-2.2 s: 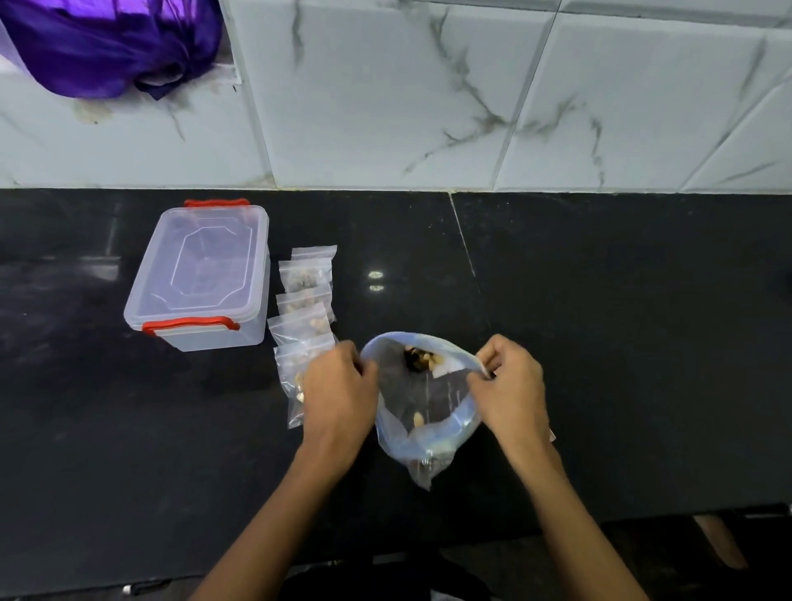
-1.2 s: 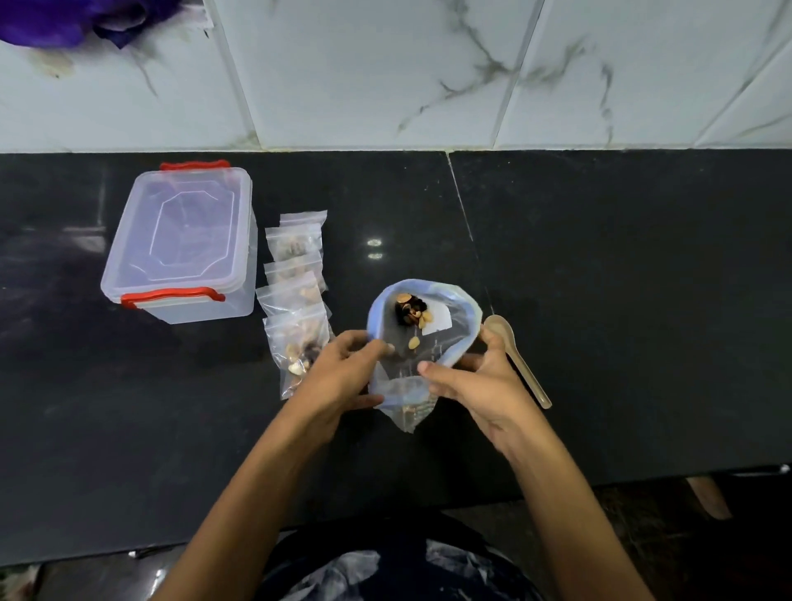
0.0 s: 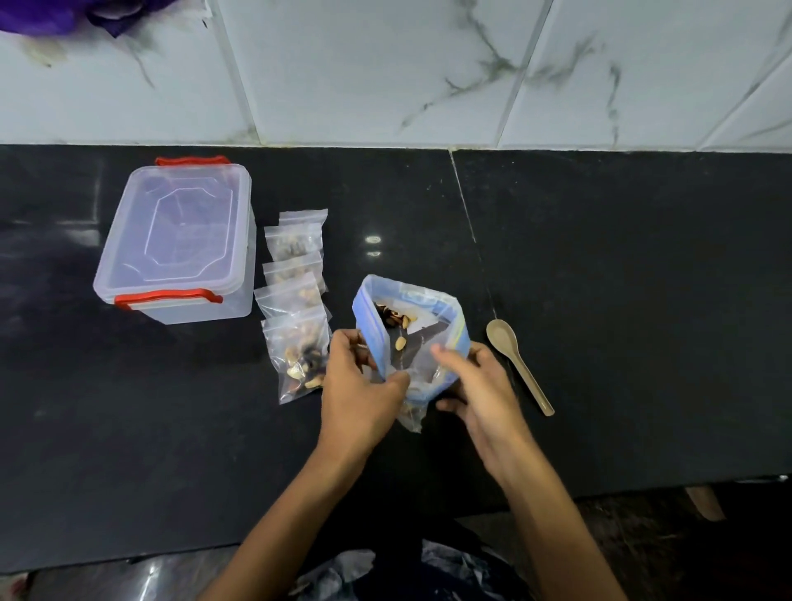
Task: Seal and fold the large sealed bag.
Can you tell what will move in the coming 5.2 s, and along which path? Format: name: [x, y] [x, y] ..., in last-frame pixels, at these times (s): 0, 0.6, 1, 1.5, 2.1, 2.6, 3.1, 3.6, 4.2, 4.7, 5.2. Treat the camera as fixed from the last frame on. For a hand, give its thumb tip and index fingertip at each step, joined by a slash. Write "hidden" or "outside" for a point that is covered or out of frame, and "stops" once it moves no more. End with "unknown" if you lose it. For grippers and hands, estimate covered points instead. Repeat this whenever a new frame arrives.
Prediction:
large clear zip bag with blue seal: [411, 344] [410, 363] [414, 387] [409, 391] [419, 383] [412, 361] [405, 370] [412, 353] [408, 359] [416, 381] [414, 380]
left hand: [400, 366]/[382, 342] [376, 337]/[383, 334] [384, 342]/[394, 331] [385, 304]/[376, 320] [390, 305]/[378, 310] [353, 300]/[352, 308] [370, 376]/[365, 384] [400, 397]/[376, 345] [404, 394]/[368, 347] [376, 349]/[376, 355] [381, 312]/[403, 331]
right hand: [424, 352]/[434, 344] [448, 339]/[442, 332] [458, 296]/[442, 333] [421, 331]/[414, 330] [449, 324]/[451, 322] [458, 318]/[467, 306] [443, 357]/[457, 335] [432, 383]/[442, 344] [412, 393]/[438, 346] [450, 353]/[456, 341] [440, 313]/[429, 326]

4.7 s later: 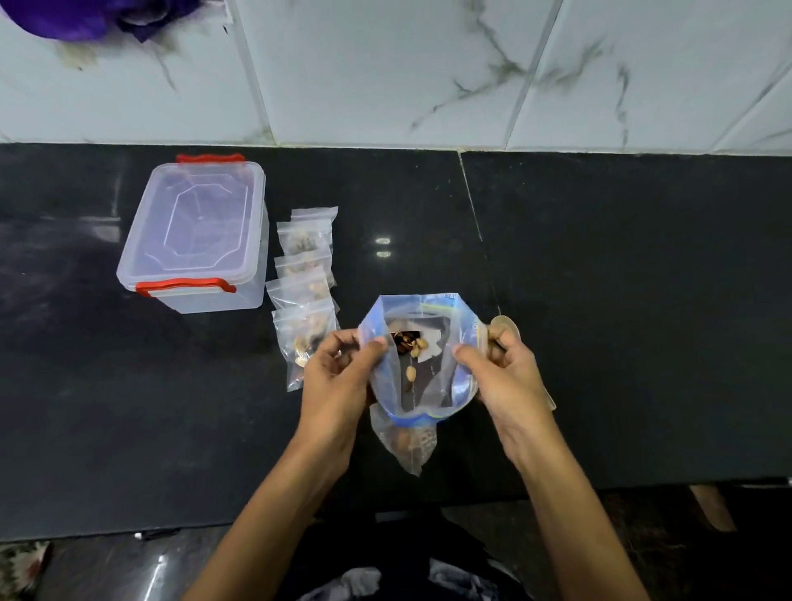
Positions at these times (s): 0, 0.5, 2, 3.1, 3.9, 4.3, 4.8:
large clear zip bag with blue seal: [418, 369] [417, 368] [424, 370] [410, 321] [400, 307] [399, 312] [395, 327]
left hand: [381, 336]/[380, 342] [386, 301]/[407, 321] [408, 282]/[394, 283] [369, 341]/[371, 359] [392, 334]/[386, 330] [407, 360]/[375, 310] [376, 325]/[364, 273]
right hand: [453, 344]/[458, 332] [444, 304]/[433, 316] [445, 313]/[448, 296] [448, 346]/[460, 332] [445, 325]/[433, 314] [418, 346]/[435, 302] [451, 285]/[433, 276]

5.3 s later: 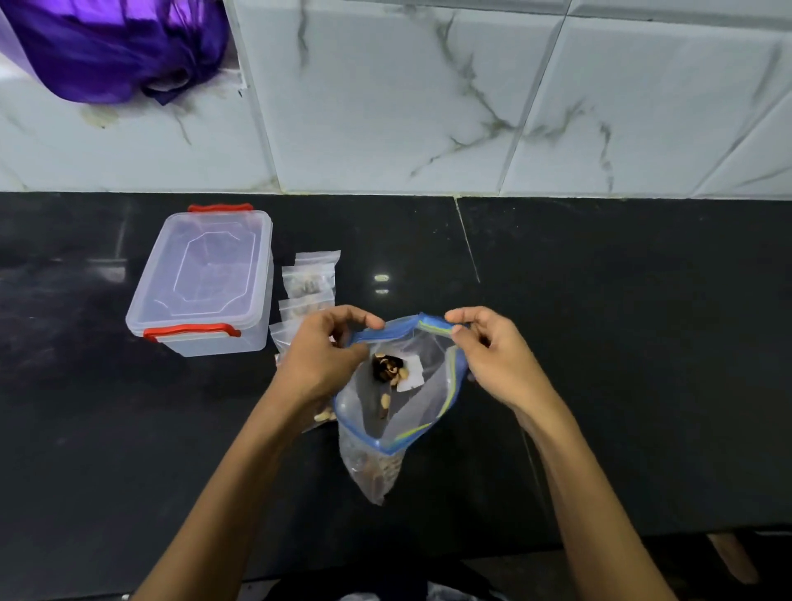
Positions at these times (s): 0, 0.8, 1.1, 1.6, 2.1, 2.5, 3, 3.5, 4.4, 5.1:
large clear zip bag with blue seal: [394, 394] [411, 382] [412, 375] [437, 370] [456, 387] [440, 404] [427, 409] [420, 406] [448, 361] [461, 332]
small beige spoon: [519, 406] [519, 406] [519, 406] [519, 406] [570, 416] [536, 380] stops
left hand: [367, 349]/[382, 325] [394, 345]/[365, 324] [376, 320]/[361, 308] [389, 466]/[373, 449] [384, 448]/[379, 444] [380, 445]/[356, 433] [387, 302]/[375, 326] [376, 301]/[379, 309] [402, 312]/[378, 301] [418, 231]/[415, 226]
right hand: [451, 324]/[442, 317] [422, 340]/[444, 326] [442, 340]/[467, 313] [473, 416]/[484, 425] [534, 436]/[542, 436] [553, 392]/[551, 396] [482, 334]/[486, 353] [467, 333]/[477, 354] [495, 299]/[503, 294] [432, 270]/[423, 262]

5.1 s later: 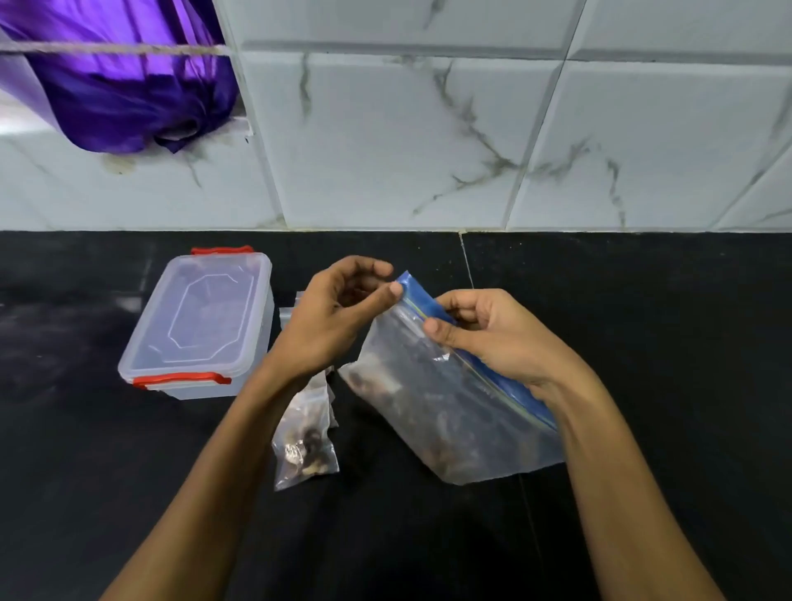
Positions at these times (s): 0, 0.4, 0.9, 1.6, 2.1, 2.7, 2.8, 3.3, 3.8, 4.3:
large clear zip bag with blue seal: [448, 394] [430, 410] [419, 400] [415, 391] [427, 398] [425, 395] [424, 392] [424, 388] [418, 397] [412, 394]
left hand: [403, 287]/[401, 282] [395, 302]/[407, 311] [374, 303]/[385, 311] [363, 311]/[372, 315] [380, 329]/[394, 327] [380, 339]/[388, 327] [384, 345]/[392, 328] [376, 339]/[371, 317] [477, 336]/[478, 343] [494, 336]/[490, 334]
right hand: [418, 326]/[410, 317] [383, 310]/[388, 323] [399, 333]/[412, 341] [424, 331]/[423, 336] [392, 339]/[399, 343] [425, 342]/[435, 342] [431, 340]/[438, 341] [509, 351]/[512, 333] [504, 348]/[505, 322] [502, 353]/[492, 340]

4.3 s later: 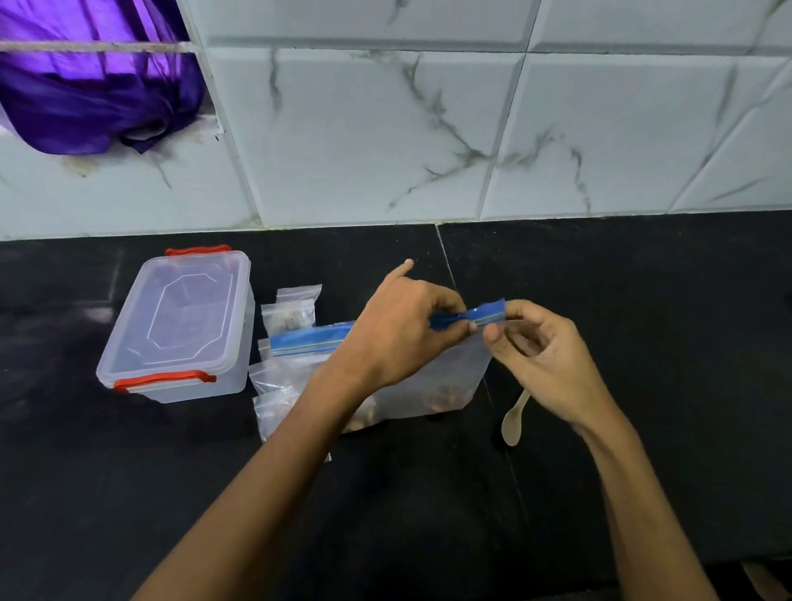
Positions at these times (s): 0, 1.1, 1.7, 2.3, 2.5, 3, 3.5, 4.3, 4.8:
large clear zip bag with blue seal: [398, 374] [425, 372] [407, 377] [408, 382] [410, 374] [420, 350] [426, 385] [424, 459] [427, 457]
left hand: [473, 313]/[469, 313] [400, 329]/[403, 331] [350, 346]/[343, 345] [361, 337]/[361, 339] [360, 331]/[361, 329] [359, 330]/[369, 341] [358, 362]/[363, 373] [362, 524]/[372, 496] [374, 527]/[355, 454]
right hand: [481, 328]/[472, 318] [464, 336]/[469, 314] [433, 340]/[424, 323] [365, 359]/[370, 337] [428, 331]/[427, 325] [483, 342]/[499, 297] [483, 357]/[493, 370] [511, 509]/[537, 490] [494, 516]/[494, 506]

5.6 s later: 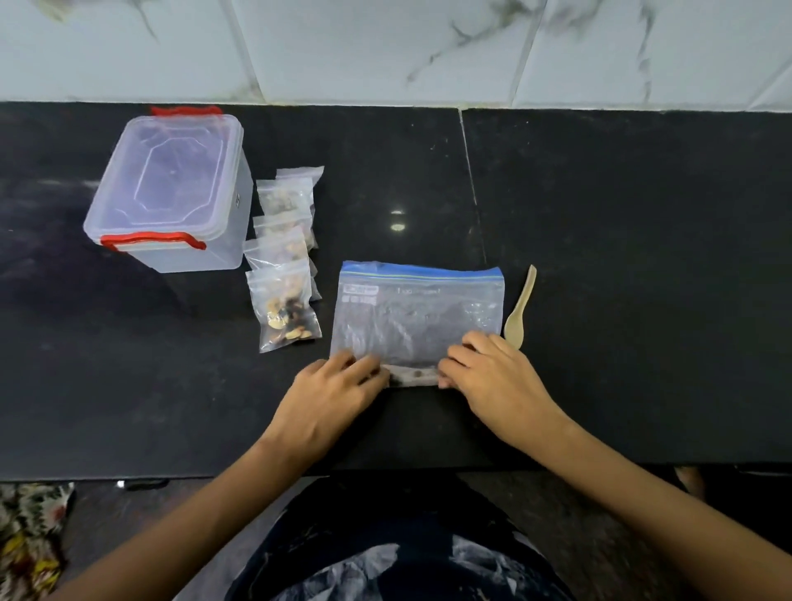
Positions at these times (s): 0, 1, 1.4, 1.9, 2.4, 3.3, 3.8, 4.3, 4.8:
large clear zip bag with blue seal: [417, 325] [422, 295] [423, 283] [423, 270] [423, 269] [346, 226] [345, 230] [347, 233] [339, 234]
left hand: [364, 393]/[373, 381] [386, 323]/[393, 318] [368, 334]/[384, 313] [380, 290]/[386, 287] [392, 270]/[389, 261] [362, 317]/[356, 281] [356, 340]/[352, 296] [355, 312]/[345, 276] [354, 340]/[340, 294]
right hand: [444, 377]/[452, 381] [436, 346]/[438, 333] [455, 310]/[438, 292] [450, 276]/[441, 272] [452, 269]/[431, 245] [353, 215]/[339, 213] [356, 214]/[342, 221] [353, 208]/[339, 207] [349, 226]/[336, 230]

